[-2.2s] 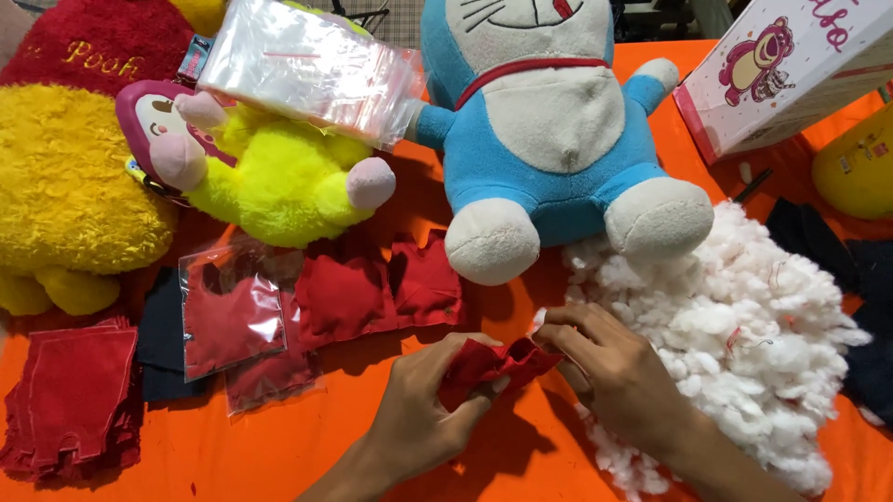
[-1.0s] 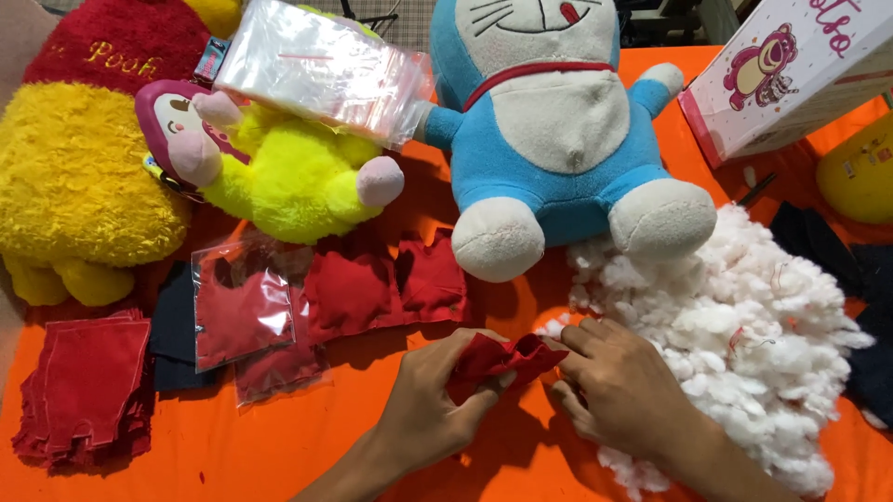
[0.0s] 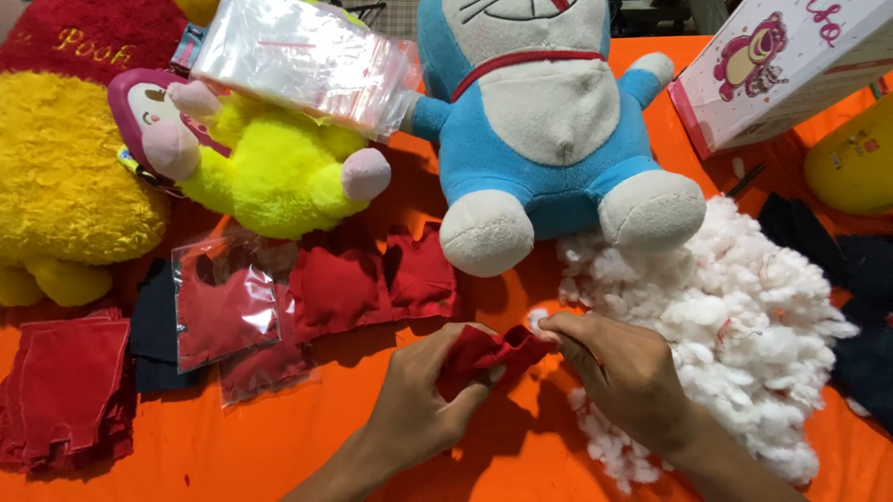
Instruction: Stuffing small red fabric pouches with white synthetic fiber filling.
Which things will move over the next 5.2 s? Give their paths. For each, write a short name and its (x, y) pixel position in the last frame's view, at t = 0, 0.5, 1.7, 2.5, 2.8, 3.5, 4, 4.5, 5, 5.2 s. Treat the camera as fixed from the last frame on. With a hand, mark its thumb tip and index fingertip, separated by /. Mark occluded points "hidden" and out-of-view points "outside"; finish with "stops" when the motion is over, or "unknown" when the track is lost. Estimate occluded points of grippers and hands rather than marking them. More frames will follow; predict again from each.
small red fabric pouch: (491, 356) (494, 363) (495, 365) (494, 364) (503, 371) (505, 376) (498, 372) (503, 371) stops
small white fiber tuft: (537, 322) (536, 330) (527, 356) (525, 350) hidden hidden hidden hidden hidden hidden
left hand: (496, 373)/(495, 347) (506, 369)/(491, 355) (501, 379)/(503, 354) (518, 384)/(506, 357) (493, 380)/(508, 351) (502, 390)/(512, 357) (499, 379)/(507, 350) (498, 383)/(504, 353) (504, 383)/(512, 358) (494, 377)/(502, 349)
right hand: (548, 345)/(543, 321) (548, 350)/(544, 334) (533, 370)/(530, 357) (535, 381)/(530, 363) (521, 397)/(523, 387) (536, 396)/(525, 389) (512, 406)/(503, 380) (529, 391)/(527, 376) (539, 383)/(536, 375) (527, 393)/(536, 365)

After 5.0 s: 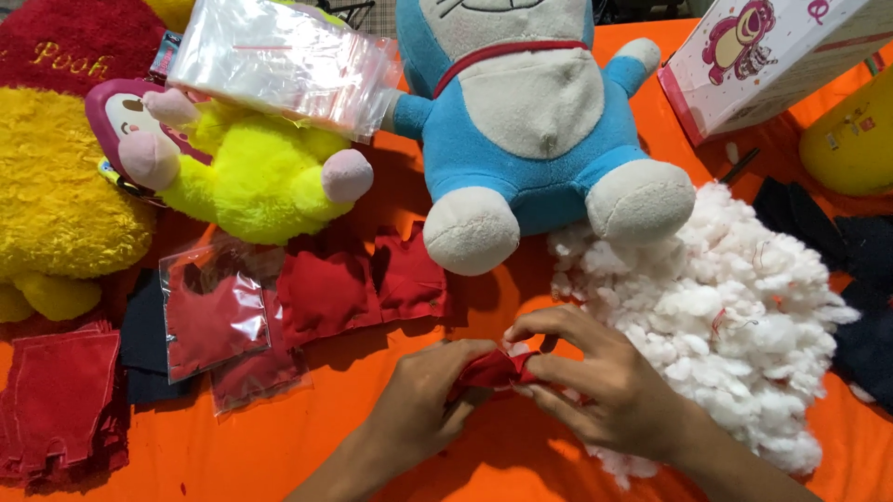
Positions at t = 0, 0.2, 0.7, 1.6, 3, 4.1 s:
small red fabric pouch: (493, 370) (490, 365) (488, 368) (467, 345) (463, 344) (472, 356)
left hand: (492, 381)/(499, 355) (482, 375)/(489, 346) (495, 386)/(501, 343) (484, 360)/(473, 341) (480, 359)/(469, 339) (490, 376)/(481, 347)
right hand: (524, 381)/(521, 372) (514, 390)/(522, 362) (521, 376)/(525, 372) (521, 360)/(525, 352) (545, 351)/(528, 334) (545, 321)/(536, 296)

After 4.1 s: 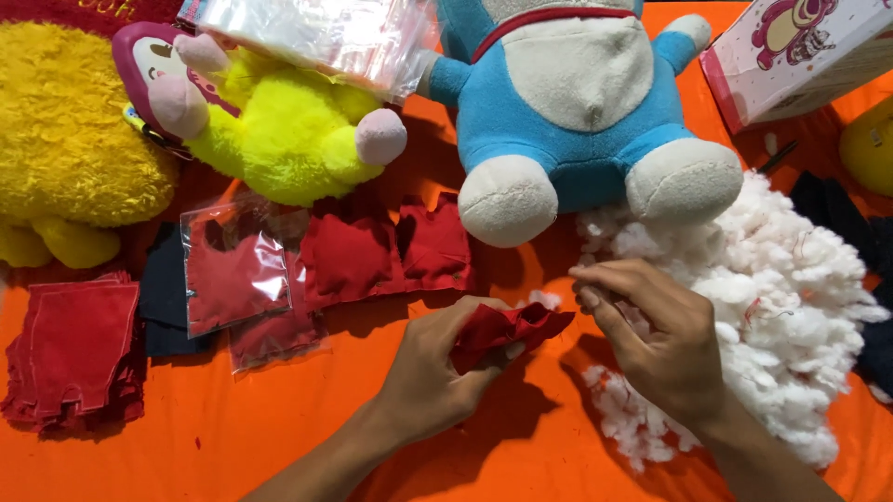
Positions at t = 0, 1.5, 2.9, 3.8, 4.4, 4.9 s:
small red fabric pouch: (504, 329) (507, 333) (507, 345) (510, 352) (513, 348) (519, 352)
left hand: (521, 350)/(513, 321) (523, 351)/(512, 340) (523, 362)/(528, 328) (517, 360)/(532, 337) stops
right hand: (581, 299)/(574, 273) (579, 323)/(584, 313) (542, 360)/(544, 333) (548, 368)/(531, 351) (555, 354)/(548, 338) (550, 366)/(542, 370)

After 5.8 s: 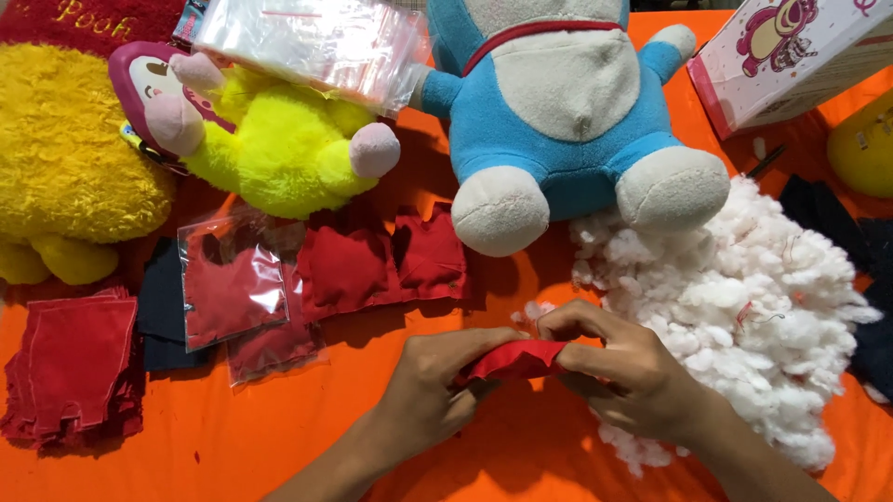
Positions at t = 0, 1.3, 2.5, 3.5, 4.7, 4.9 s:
small red fabric pouch: (513, 360) (512, 356) (513, 353) (496, 327) (502, 337) (502, 336)
small white fiber tuft: (536, 312) (536, 312) (536, 312) hidden (560, 302) (558, 304)
left hand: (512, 364)/(523, 337) (520, 375)/(519, 361) (517, 371)/(521, 341) (489, 339)/(491, 319) (501, 347)/(505, 330) (500, 348)/(501, 340)
right hand: (557, 360)/(555, 364) (540, 383)/(542, 378) (531, 397)/(536, 355) (545, 343)/(545, 303) (558, 316)/(562, 292) (559, 313)/(564, 301)

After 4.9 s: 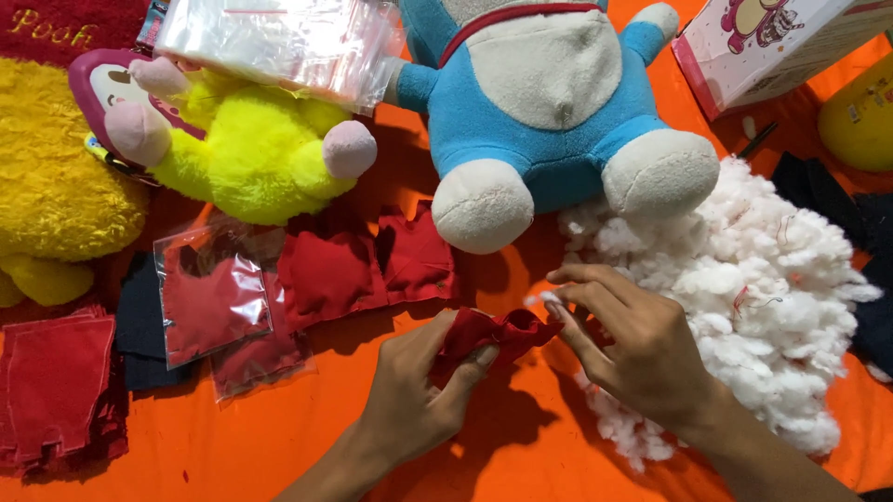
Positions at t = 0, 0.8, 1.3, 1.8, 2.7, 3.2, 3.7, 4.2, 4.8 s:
small red fabric pouch: (491, 335) (490, 337) (492, 335) (496, 350) (497, 358) (497, 353) (493, 354) (500, 349) (508, 355)
small white fiber tuft: (547, 298) hidden hidden (534, 348) (538, 354) (540, 350) (530, 352) hidden hidden
left hand: (489, 347)/(490, 339) (488, 350)/(489, 335) (494, 351)/(492, 338) (504, 373)/(506, 334) (508, 379)/(508, 338) (508, 375)/(506, 331) (505, 370)/(504, 335) (500, 364)/(507, 326) (502, 368)/(514, 334)
right hand: (550, 308)/(554, 295) (538, 331)/(535, 305) (546, 324)/(539, 308) (544, 354)/(540, 335) (552, 352)/(546, 339) (566, 352)/(550, 338) (540, 356)/(544, 339) (529, 371)/(518, 360) (533, 375)/(514, 369)

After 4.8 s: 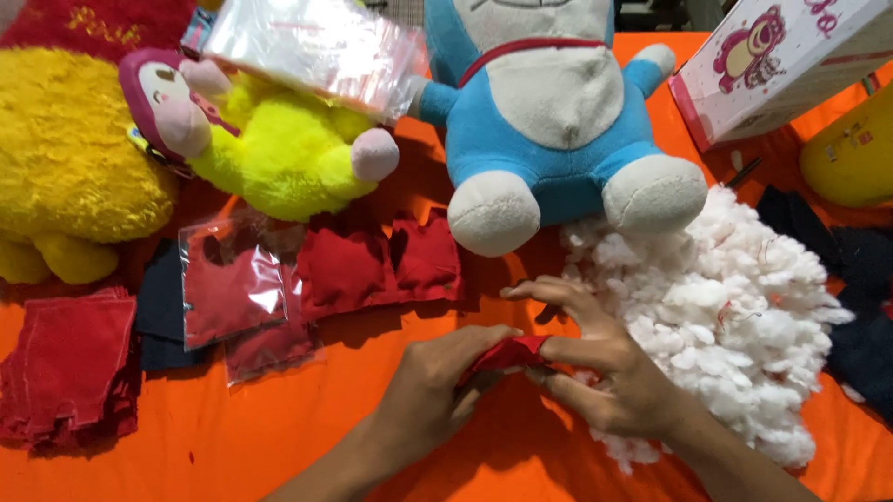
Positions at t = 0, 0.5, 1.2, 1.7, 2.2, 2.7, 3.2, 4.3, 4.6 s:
small red fabric pouch: (509, 353) (507, 351) (506, 359) (506, 365) (505, 356) (500, 350) (490, 339) (497, 343) (501, 349)
left hand: (503, 365)/(515, 334) (497, 358)/(505, 332) (505, 363)/(510, 338) (511, 374)/(517, 343) (507, 368)/(512, 337) (516, 374)/(511, 331) (498, 357)/(489, 326) (509, 364)/(498, 327) (513, 370)/(503, 333)
right hand: (532, 372)/(514, 366) (523, 366)/(527, 347) (513, 371)/(532, 349) (538, 363)/(543, 374) (546, 367)/(545, 364) (544, 362)/(541, 345) (541, 350)/(529, 297) (546, 338)/(532, 322) (544, 333)/(530, 318)

